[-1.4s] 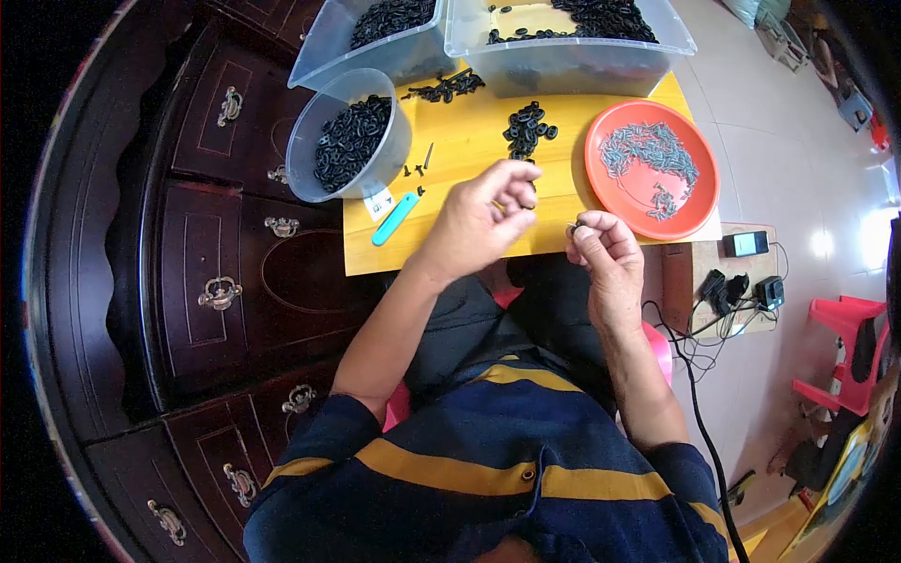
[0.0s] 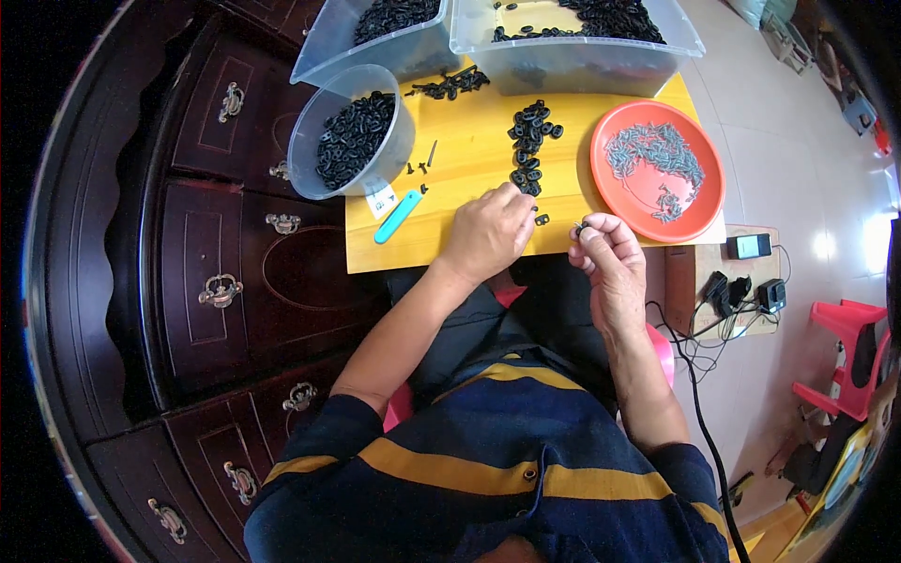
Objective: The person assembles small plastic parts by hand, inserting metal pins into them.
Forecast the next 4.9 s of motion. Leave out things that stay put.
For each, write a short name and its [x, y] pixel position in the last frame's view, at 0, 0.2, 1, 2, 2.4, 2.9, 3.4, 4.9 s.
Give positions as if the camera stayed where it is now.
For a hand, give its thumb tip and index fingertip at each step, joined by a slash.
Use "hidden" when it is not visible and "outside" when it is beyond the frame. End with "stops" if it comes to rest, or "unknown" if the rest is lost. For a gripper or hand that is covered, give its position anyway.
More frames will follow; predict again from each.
black oval plastic shell: hidden [532, 212] [556, 236] [553, 232] [556, 233] [554, 233] [555, 238] [570, 233]
left hand: [528, 214]/[530, 205] [527, 214]/[531, 207] [556, 243]/[563, 226] [550, 246]/[553, 223] [552, 242]/[553, 239] [544, 239]/[536, 240] [547, 244]/[530, 246] [569, 241]/[574, 219]
right hand: [589, 230]/[587, 221] [588, 230]/[585, 221] [581, 233]/[579, 224] [567, 240]/[567, 231] [565, 242]/[566, 234] [563, 243]/[565, 234] [562, 241]/[556, 238] [587, 229]/[576, 230]

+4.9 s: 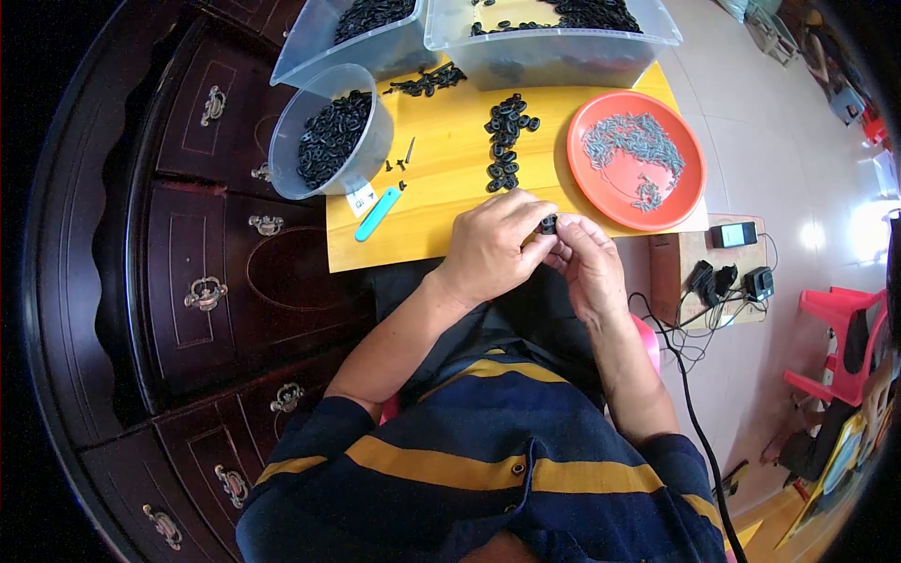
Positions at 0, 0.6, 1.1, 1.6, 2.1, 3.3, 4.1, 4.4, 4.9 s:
black oval plastic shell: [548, 224] [547, 226] [544, 218] [549, 229] [491, 215] hidden hidden hidden hidden
small black plastic insert: hidden hidden hidden hidden [519, 213] [523, 212] hidden hidden [507, 255]
left hand: [546, 232]/[551, 210] [547, 233]/[549, 214] [546, 227]/[546, 211] [554, 243]/[555, 216] [489, 224]/[497, 220] [524, 218]/[518, 210] [539, 218]/[540, 215] [548, 212]/[549, 209] [604, 178]/[601, 174]
right hand: [565, 220]/[554, 221] [560, 222]/[550, 226] [561, 216]/[550, 221] [566, 222]/[559, 231] [540, 232]/[534, 227] [514, 268]/[512, 260] [559, 219]/[545, 224] [559, 219]/[550, 218] [508, 258]/[499, 251]

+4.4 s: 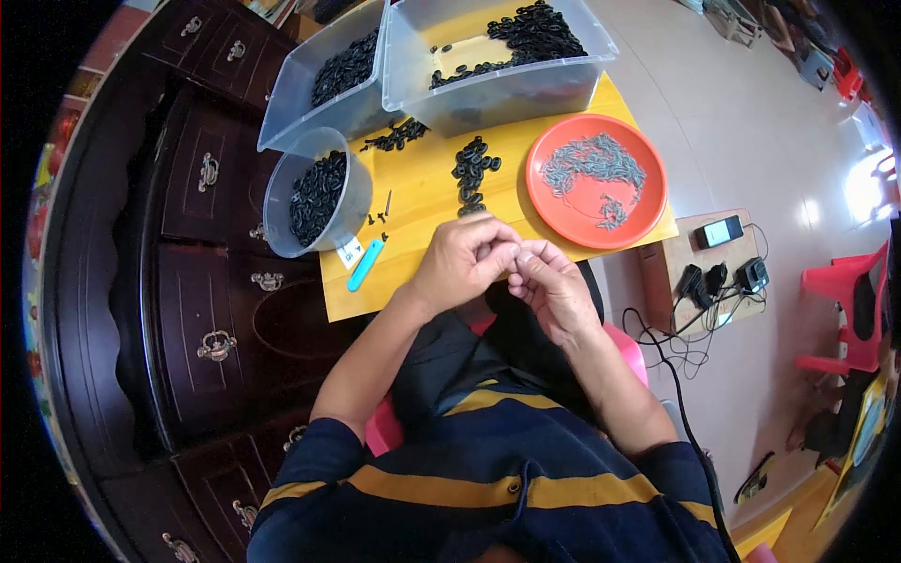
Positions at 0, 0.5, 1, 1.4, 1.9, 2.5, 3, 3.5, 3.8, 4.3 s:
small black plastic insert: hidden [479, 292] [480, 289] [505, 264] [515, 256] stops
left hand: [512, 247]/[513, 243] [568, 204]/[565, 200] [565, 199]/[562, 191] [511, 218]/[508, 215] [503, 258]/[507, 251] [501, 255]/[502, 234] [503, 261]/[507, 238] [452, 246]/[450, 225] [469, 239]/[464, 227] [475, 236]/[473, 225]
right hand: [526, 251]/[518, 251] [482, 293]/[475, 288] [483, 289]/[476, 285] [510, 264]/[504, 265] [524, 255]/[519, 242] [521, 260]/[519, 249] stops

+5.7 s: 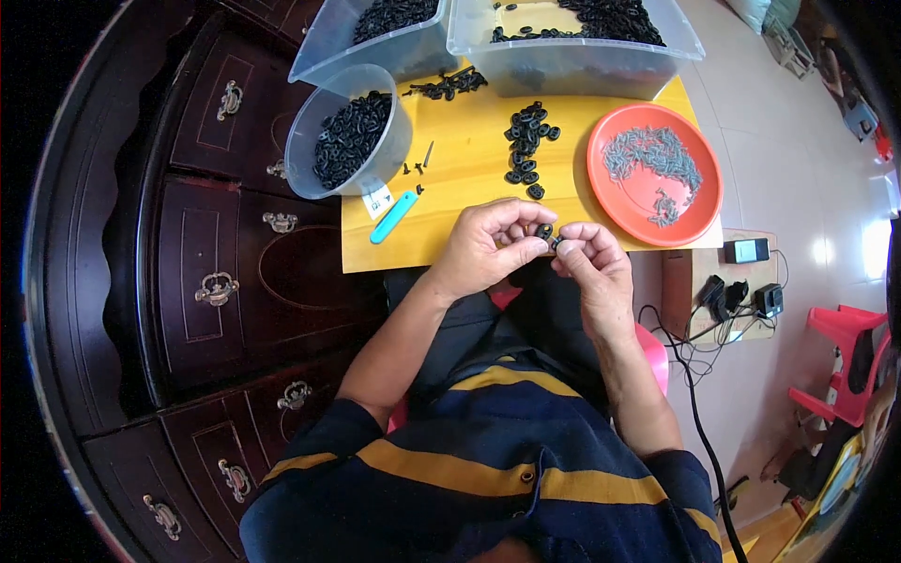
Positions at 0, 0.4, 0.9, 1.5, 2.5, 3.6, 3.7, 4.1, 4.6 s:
black oval plastic shell: [543, 231] [551, 237] [554, 239] [561, 238] [562, 239] hidden hidden hidden hidden
left hand: [540, 248]/[552, 221] [549, 254]/[562, 231] [553, 259]/[567, 228] [560, 253]/[565, 224] [565, 251]/[567, 231] [448, 153]/[461, 154] [423, 128]/[438, 127] [368, 47]/[364, 27] [538, 524]/[474, 504]
right hand: [564, 244]/[564, 232] [562, 245]/[562, 233] [564, 243]/[554, 238] [578, 235]/[564, 236] [578, 235]/[568, 243] [537, 265]/[531, 267] [537, 263]/[532, 264] [537, 267]/[531, 269] [535, 260]/[530, 262]

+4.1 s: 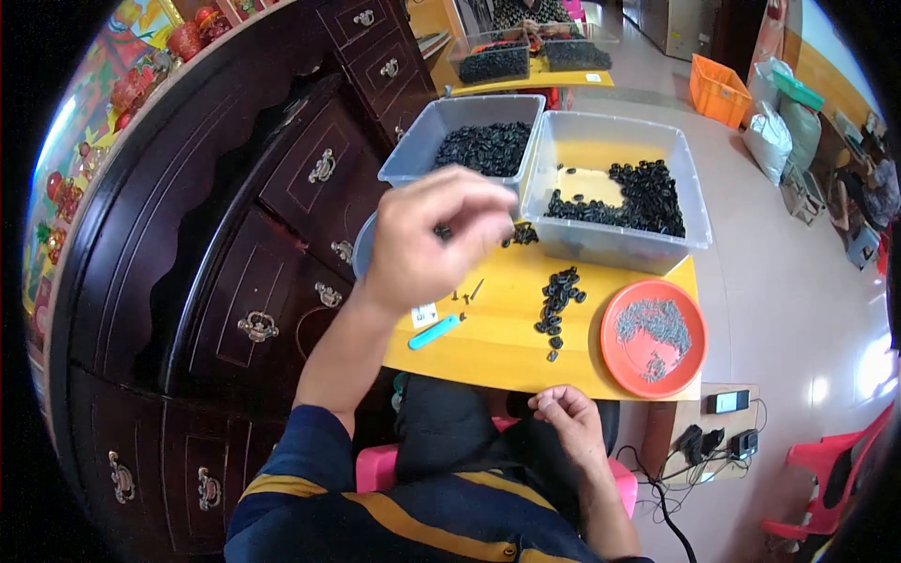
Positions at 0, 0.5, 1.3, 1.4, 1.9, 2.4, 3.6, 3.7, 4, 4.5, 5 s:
left hand: [493, 220]/[495, 204] [564, 507]/[534, 493] [557, 345]/[566, 333] [554, 343]/[563, 333] [551, 342]/[548, 334] [544, 332]/[541, 331] [620, 344]/[617, 337] [620, 344]/[618, 337] [620, 339]/[619, 333] [621, 336]/[619, 330] [612, 348]/[610, 343]

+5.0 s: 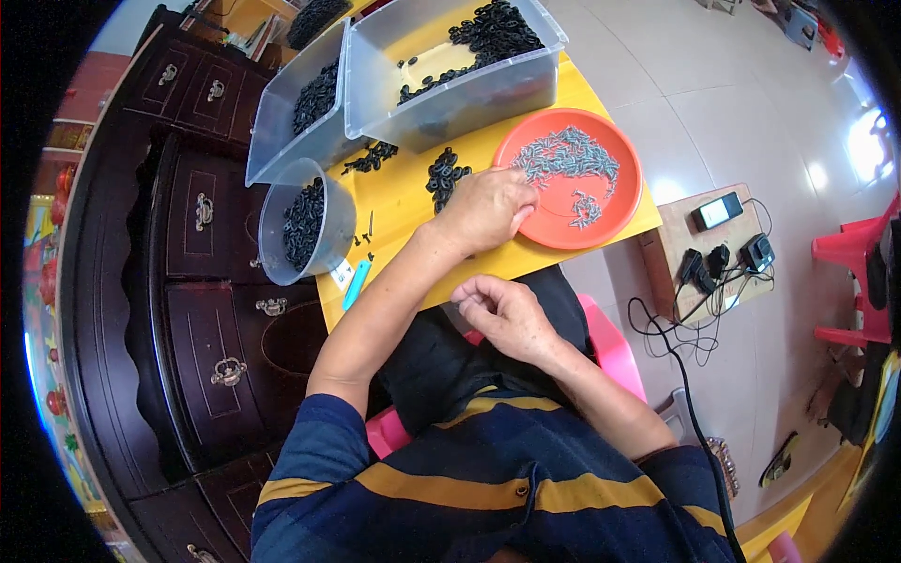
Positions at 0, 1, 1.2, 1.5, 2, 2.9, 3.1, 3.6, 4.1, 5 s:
left hand: [530, 212]/[525, 208] [542, 243]/[542, 224] [541, 252]/[539, 229] [545, 255]/[546, 221] [535, 190]/[533, 185] [514, 186]/[511, 178] [469, 214]/[465, 210] [468, 274]/[467, 255] stops
right hand: [465, 306]/[461, 301] [466, 305]/[463, 300] [466, 305]/[462, 300] [466, 305]/[462, 300] [466, 302]/[463, 299] [468, 302]/[463, 298] [481, 281]/[475, 275] [491, 273]/[490, 263] stops

